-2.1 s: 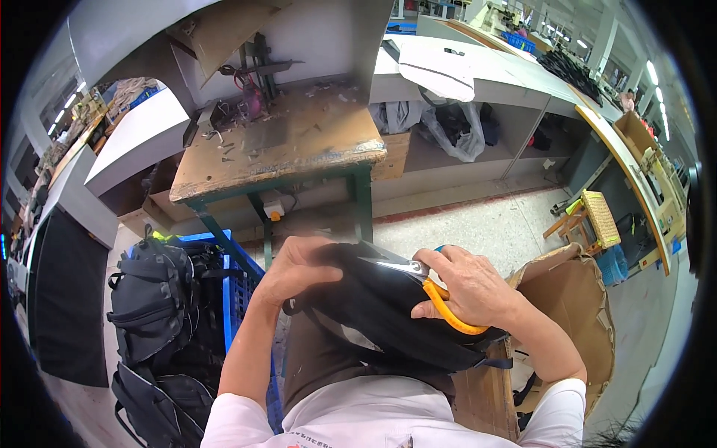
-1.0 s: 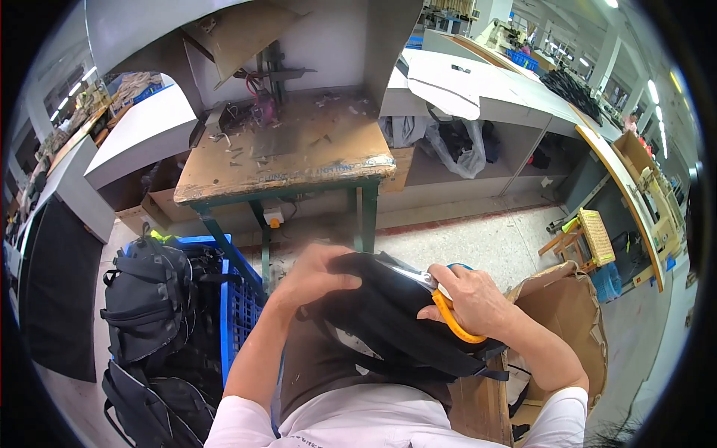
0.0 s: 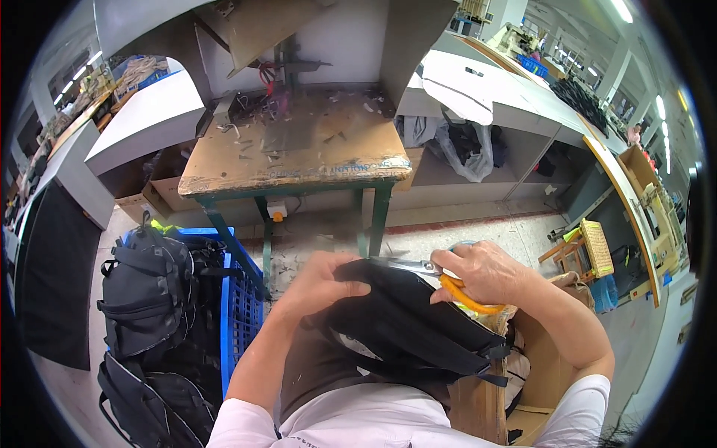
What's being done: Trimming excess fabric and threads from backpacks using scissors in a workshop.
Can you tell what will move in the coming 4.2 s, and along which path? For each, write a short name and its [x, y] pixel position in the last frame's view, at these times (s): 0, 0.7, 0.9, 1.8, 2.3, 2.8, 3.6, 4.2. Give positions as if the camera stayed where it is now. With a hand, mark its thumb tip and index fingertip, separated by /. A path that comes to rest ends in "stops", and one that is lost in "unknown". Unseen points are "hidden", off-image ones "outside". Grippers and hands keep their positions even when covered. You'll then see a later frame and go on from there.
scissors with orange and blue handles: [445, 278] [349, 230] [330, 215] [339, 244] [373, 314] [441, 272] [409, 234] [396, 228]
black and beige backpack panel: [409, 319] [265, 239] [256, 231] [252, 235] [295, 283] [277, 265] [324, 292] [316, 290]
left hand: [369, 293]/[373, 272] [239, 149]/[243, 142] [243, 130]/[244, 133] [257, 138]/[256, 140] [248, 269]/[255, 260] [240, 257]/[243, 242] [289, 285]/[285, 265] [291, 283]/[271, 262]
right hand: [433, 301]/[445, 268] [320, 246]/[331, 223] [301, 228]/[315, 210] [307, 253]/[321, 233] [342, 332]/[350, 306] [410, 284]/[421, 239] [399, 260]/[407, 224] [390, 251]/[399, 216]

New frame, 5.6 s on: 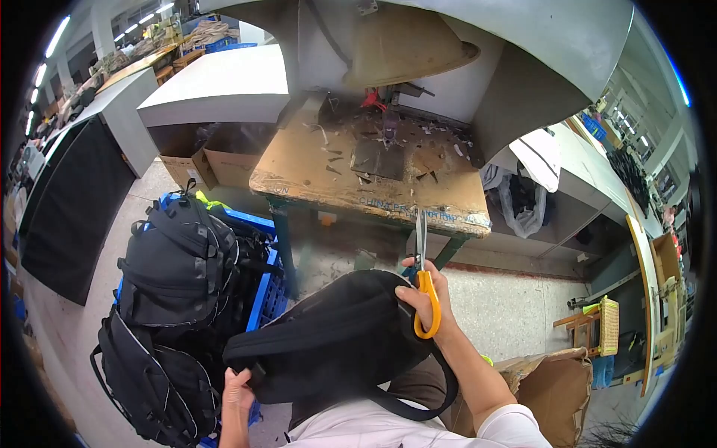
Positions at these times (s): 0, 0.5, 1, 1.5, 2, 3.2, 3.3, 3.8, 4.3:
scissors with orange and blue handles: [423, 278] [406, 207] [406, 196] [410, 209] [457, 313] [484, 329] [454, 321] [415, 303] [413, 330]
black and beige backpack panel: [336, 338] [276, 218] [283, 181] [291, 178] [329, 281] [365, 336] [365, 338] [356, 340] [351, 358]
left hand: [252, 373]/[242, 352] [193, 177]/[191, 161] [214, 125]/[212, 112] [229, 112]/[230, 100] [240, 231]/[243, 199] [301, 277]/[306, 267] [305, 280]/[311, 269] [294, 295]/[296, 278] [358, 402]/[357, 394]
right hand: [398, 291]/[405, 268] [377, 204]/[390, 192] [378, 190]/[391, 183] [382, 201]/[396, 194] [432, 309]/[444, 292] [452, 349]/[468, 300] [431, 345]/[447, 294] [399, 326]/[414, 282] [411, 359]/[390, 321]

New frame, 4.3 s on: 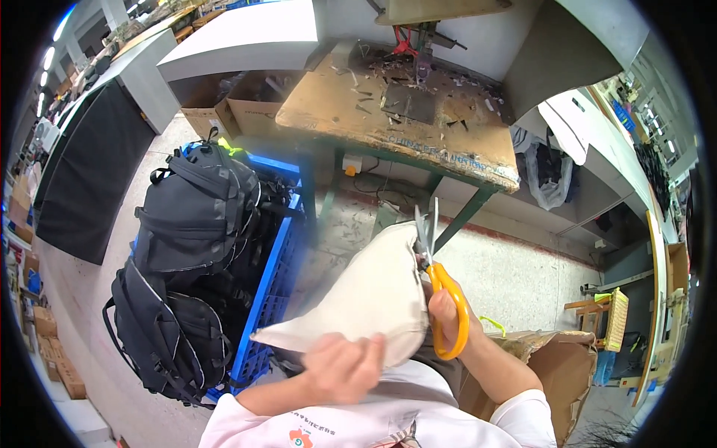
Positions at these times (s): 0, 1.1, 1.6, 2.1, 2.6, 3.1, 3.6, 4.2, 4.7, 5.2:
scissors with orange and blue handles: [435, 274] [470, 278] [468, 190] [478, 177] [471, 165] [430, 151] [399, 227] [358, 313] [412, 255] [458, 166]
black and beige backpack panel: [367, 300] [346, 266] [348, 196] [358, 178] [355, 174] [320, 178] [328, 328] [182, 275] [260, 205] [313, 161]
left hand: [371, 350]/[371, 341] [251, 210]/[246, 192] [250, 137]/[246, 124] [263, 118]/[260, 107] [255, 116]/[252, 106] [229, 127]/[229, 119] [259, 234]/[273, 218] [95, 290]/[105, 276] [151, 249]/[164, 228] [205, 194]/[219, 177]
right hand: [433, 303]/[411, 266] [456, 314]/[445, 262] [453, 221]/[447, 185] [464, 209]/[457, 173] [458, 190]/[452, 158] [446, 158]/[424, 152] [279, 252]/[266, 231] [339, 346]/[337, 296] [379, 269]/[395, 235] [429, 175]/[443, 148]

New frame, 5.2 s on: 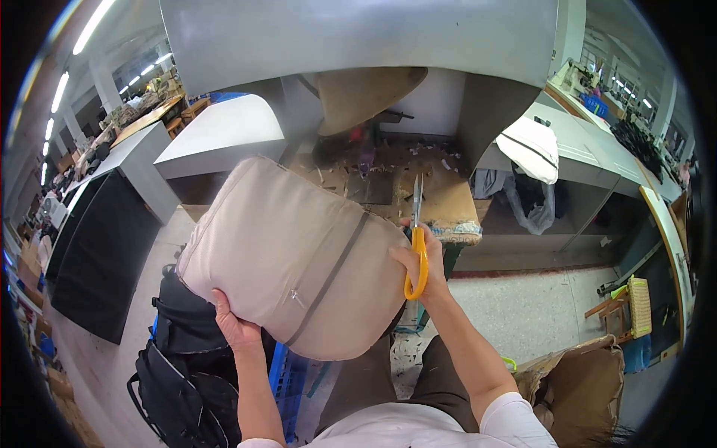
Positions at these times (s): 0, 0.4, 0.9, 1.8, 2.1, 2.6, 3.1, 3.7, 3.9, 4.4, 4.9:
scissors with orange and blue handles: [417, 237] [416, 211] [417, 203] [434, 214] [446, 214] [446, 214] [473, 316] [483, 305] [416, 304] [409, 308] [413, 302]
black and beige backpack panel: [294, 258] [297, 246] [300, 243] [310, 248] [319, 245] [318, 245] [368, 329] [378, 338] [374, 342] [371, 346] [376, 340]
left hand: [213, 290]/[223, 275] [221, 274]/[233, 261] [226, 267]/[240, 254] [242, 276]/[250, 263] [251, 276]/[258, 263] [254, 277]/[259, 264] [304, 350]/[314, 351] [342, 307]/[342, 295] [360, 315]/[360, 300] [356, 325]/[360, 309] [360, 320]/[361, 305]
right hand: [391, 252]/[401, 224] [392, 227]/[401, 204] [395, 218]/[401, 196] [412, 227]/[418, 204] [424, 228]/[430, 205] [424, 227]/[430, 204] [450, 337]/[451, 306] [463, 335]/[467, 294] [411, 336]/[414, 290] [402, 329]/[407, 292] [404, 319]/[412, 291]

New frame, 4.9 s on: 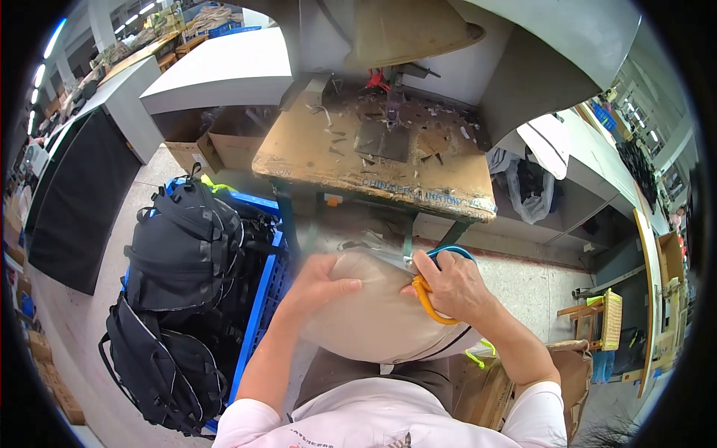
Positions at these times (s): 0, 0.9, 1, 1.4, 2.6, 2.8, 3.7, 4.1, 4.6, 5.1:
scissors with orange and blue handles: [420, 276] [448, 217] [449, 215] [454, 224] [415, 335] [426, 328] [399, 359] [416, 363] [469, 371] [528, 430]
black and beige backpack panel: [379, 314] [370, 246] [371, 243] [371, 250] [351, 354] [353, 349] [333, 345] [161, 389] hidden hidden
left hand: [363, 290]/[364, 272] [355, 157]/[341, 139] [359, 154]/[344, 136] [351, 164]/[341, 147] [305, 321]/[306, 316] [267, 359]/[271, 358] [318, 366]/[318, 354] [119, 424]/[90, 374] [134, 329]/[118, 322] [137, 327]/[130, 312]
right hand: [408, 292]/[421, 263] [428, 226]/[433, 214] [430, 224]/[436, 211] [433, 234]/[438, 218] [398, 354]/[400, 328] [407, 346]/[408, 321] [374, 348]/[376, 323] [401, 372]/[404, 342] [451, 369]/[463, 350] [529, 418]/[533, 418]

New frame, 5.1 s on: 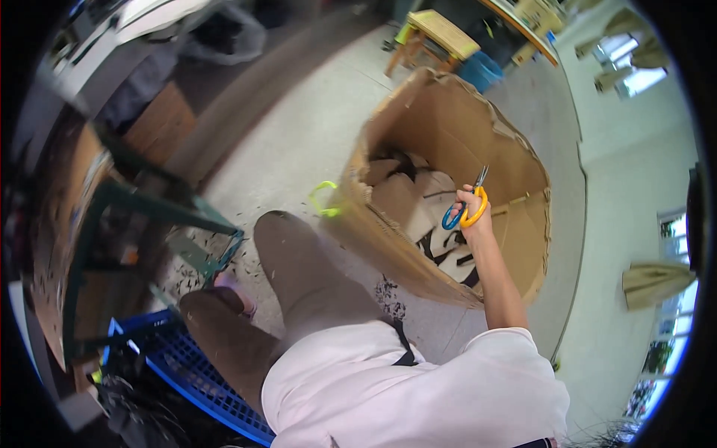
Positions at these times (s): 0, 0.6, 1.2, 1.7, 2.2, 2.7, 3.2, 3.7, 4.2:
scissors with orange and blue handles: [472, 200] [449, 267] [483, 272] [481, 223] [625, 168] [685, 237] [359, 299] [242, 321] [262, 310]
black and beige backpack panel: [455, 260] [455, 260] [445, 252] [449, 224] [523, 155] [576, 246] [155, 396] [175, 384] [182, 383]
left hand: outside [351, 180]/[329, 147] [340, 177]/[335, 163] [344, 181]/[332, 163] [421, 246]/[394, 188] [244, 204]/[232, 192] [95, 399]/[78, 387] [91, 388]/[83, 370] [111, 340]/[111, 340]
right hand: [455, 193]/[461, 184] [430, 265]/[438, 261] [476, 272]/[483, 264] [475, 229]/[486, 216] [617, 145]/[631, 137] unknown

